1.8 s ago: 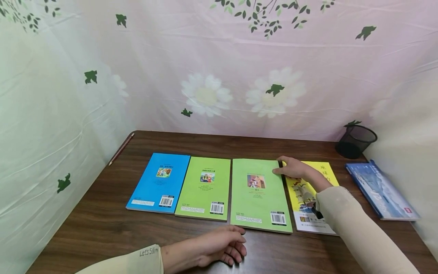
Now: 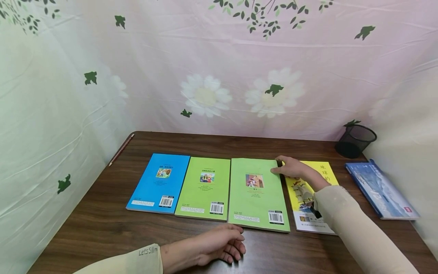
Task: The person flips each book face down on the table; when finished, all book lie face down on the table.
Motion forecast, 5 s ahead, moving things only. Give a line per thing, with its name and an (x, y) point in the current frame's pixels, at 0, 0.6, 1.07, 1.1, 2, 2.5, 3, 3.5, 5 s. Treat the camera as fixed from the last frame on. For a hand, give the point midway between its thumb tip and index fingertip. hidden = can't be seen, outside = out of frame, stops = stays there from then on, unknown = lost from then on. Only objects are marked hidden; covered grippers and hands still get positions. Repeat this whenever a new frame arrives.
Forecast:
yellow book with a sailing ship cover: (311, 195) (311, 195) (311, 195) (311, 195) (311, 195) (311, 195) (318, 196) (318, 196) (320, 199)
left hand: (249, 240) (265, 243) (289, 237) (290, 237) (320, 245) (319, 237) (315, 228) (314, 226) (320, 232)
right hand: (278, 165) (302, 159) (331, 166) (331, 166) (330, 167) (330, 167) (330, 167) (328, 167) (310, 163)

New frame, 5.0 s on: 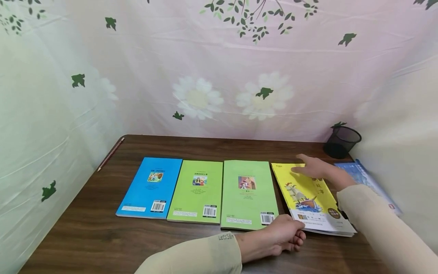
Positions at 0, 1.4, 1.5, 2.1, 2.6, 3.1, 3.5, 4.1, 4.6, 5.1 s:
yellow book with a sailing ship cover: (309, 196) (301, 197) (301, 196) (301, 196) (304, 196) (313, 192) (316, 188) (319, 177) (323, 172) (326, 176)
left hand: (311, 231) (313, 227) (314, 227) (315, 228) (317, 225) (315, 224) (312, 222) (309, 217) (314, 217) (315, 222)
right hand: (300, 164) (277, 169) (276, 169) (276, 169) (281, 161) (286, 153) (297, 145) (318, 131) (330, 126) (333, 127)

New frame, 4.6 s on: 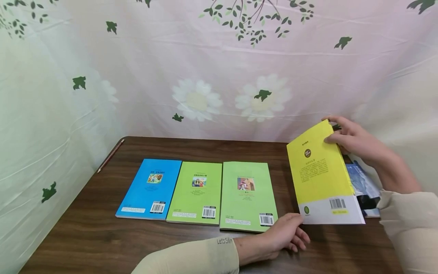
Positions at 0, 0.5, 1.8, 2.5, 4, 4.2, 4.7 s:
yellow book with a sailing ship cover: (320, 174) (323, 178) (318, 176) (314, 180) (308, 192) (307, 194) (304, 199)
left hand: (311, 220) (312, 226) (296, 219) (291, 218) (290, 225) (290, 226) (290, 229)
right hand: (328, 129) (330, 129) (332, 130) (327, 136) (323, 157) (322, 161) (324, 168)

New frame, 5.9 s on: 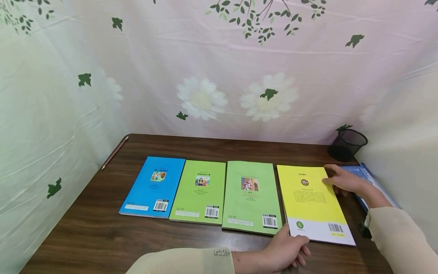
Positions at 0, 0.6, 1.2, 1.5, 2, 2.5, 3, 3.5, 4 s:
left hand: (314, 236) (318, 246) (320, 257) (320, 257) (320, 257) (318, 254) stops

